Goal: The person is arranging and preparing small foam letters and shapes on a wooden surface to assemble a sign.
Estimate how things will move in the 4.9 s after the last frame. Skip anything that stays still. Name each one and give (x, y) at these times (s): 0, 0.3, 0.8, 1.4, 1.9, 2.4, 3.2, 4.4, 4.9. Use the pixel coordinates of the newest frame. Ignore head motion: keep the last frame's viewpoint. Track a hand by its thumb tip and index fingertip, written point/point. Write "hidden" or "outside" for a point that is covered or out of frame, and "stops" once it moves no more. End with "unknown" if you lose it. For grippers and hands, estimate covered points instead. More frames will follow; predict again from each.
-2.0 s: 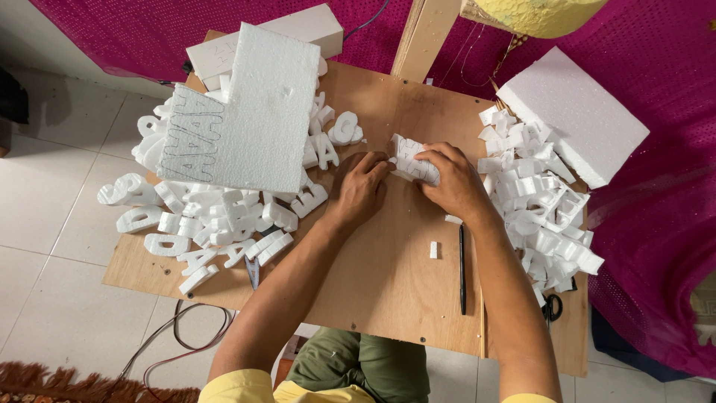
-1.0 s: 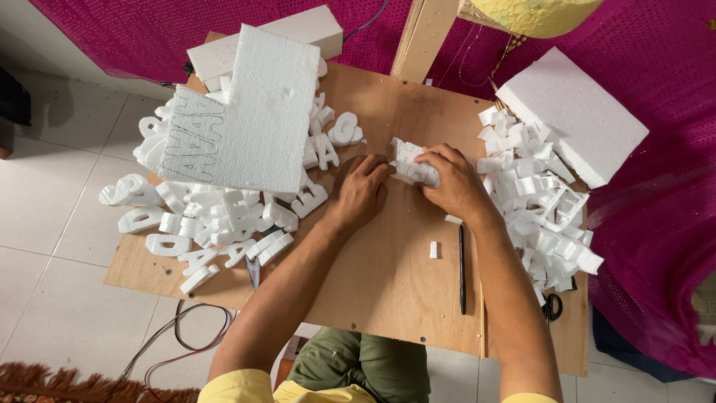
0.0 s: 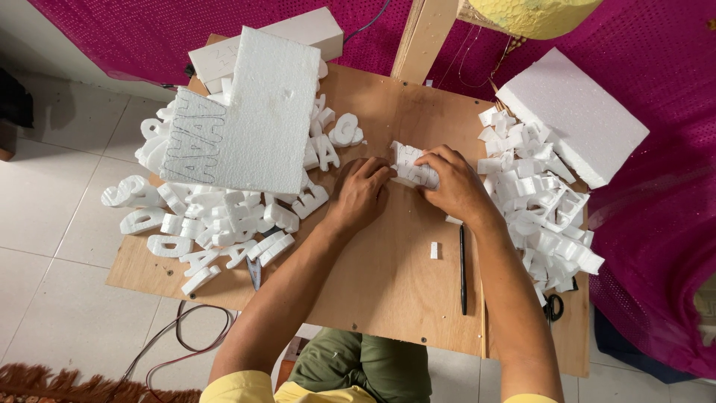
small white foam block with traced letters: (415, 166) (415, 167) (415, 168) (414, 169) (414, 170) (414, 171) (411, 173) (447, 200) (446, 200)
left hand: (382, 183)/(390, 179) (382, 182)/(391, 180) (383, 184)/(390, 183) (383, 186)/(391, 183) (384, 186)/(390, 184) (382, 187)/(390, 185) (381, 185)/(386, 185) (367, 182)/(373, 174) (388, 197)/(386, 192)
right hand: (422, 190)/(418, 167) (423, 191)/(418, 168) (422, 193)/(418, 168) (422, 193)/(419, 169) (421, 195)/(418, 170) (422, 195)/(419, 172) (424, 196)/(417, 173) (443, 217)/(454, 190) (445, 220)/(454, 189)

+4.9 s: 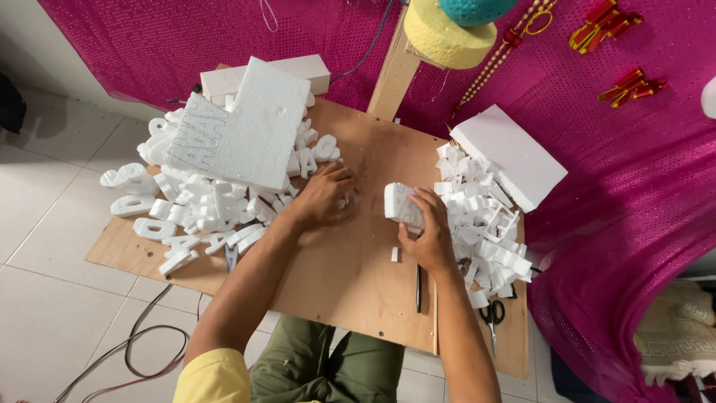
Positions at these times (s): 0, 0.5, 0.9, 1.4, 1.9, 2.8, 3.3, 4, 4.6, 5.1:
small white foam block with traced letters: (404, 206) (388, 212) (378, 208) (379, 198) (391, 193) (383, 149) (372, 148) (365, 152) (359, 151) (359, 153)
small cut white foam piece: (343, 201) (341, 200) (335, 191) (327, 181) (327, 181) (317, 182) (309, 165) stops
left hand: (356, 201)/(354, 196) (347, 207)/(346, 195) (345, 199)/(348, 193) (347, 197)/(353, 199) (353, 209)/(353, 212) (344, 189)/(350, 175) (349, 170)/(361, 153) (350, 182)/(358, 161) (343, 178)/(349, 156) (344, 181)/(346, 158)
right hand: (403, 224)/(410, 196) (392, 234)/(385, 207) (399, 226)/(382, 210) (396, 222)/(387, 205) (390, 220)/(396, 201) (392, 170)/(397, 150) (386, 167)/(387, 146) (388, 165)/(384, 151) (384, 172)/(378, 155) (382, 172)/(378, 156)

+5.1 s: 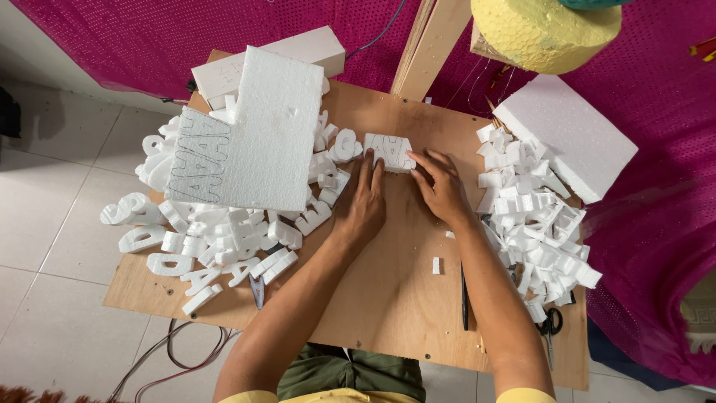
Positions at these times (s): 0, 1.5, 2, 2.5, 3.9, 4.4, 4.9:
left hand: (373, 190)/(374, 162) (376, 197)/(385, 172) (381, 197)/(389, 173) (378, 199)/(389, 174) (373, 193)/(380, 172) (377, 193)/(381, 177) (374, 192)/(379, 180)

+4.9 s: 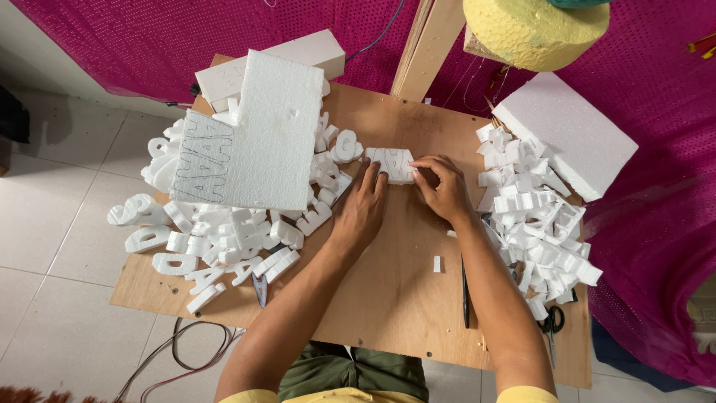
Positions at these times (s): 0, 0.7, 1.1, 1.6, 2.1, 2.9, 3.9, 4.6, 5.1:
small white foam block with traced letters: (389, 165) (389, 167) (390, 169) (389, 170) (390, 172) (389, 175) (388, 177) stops

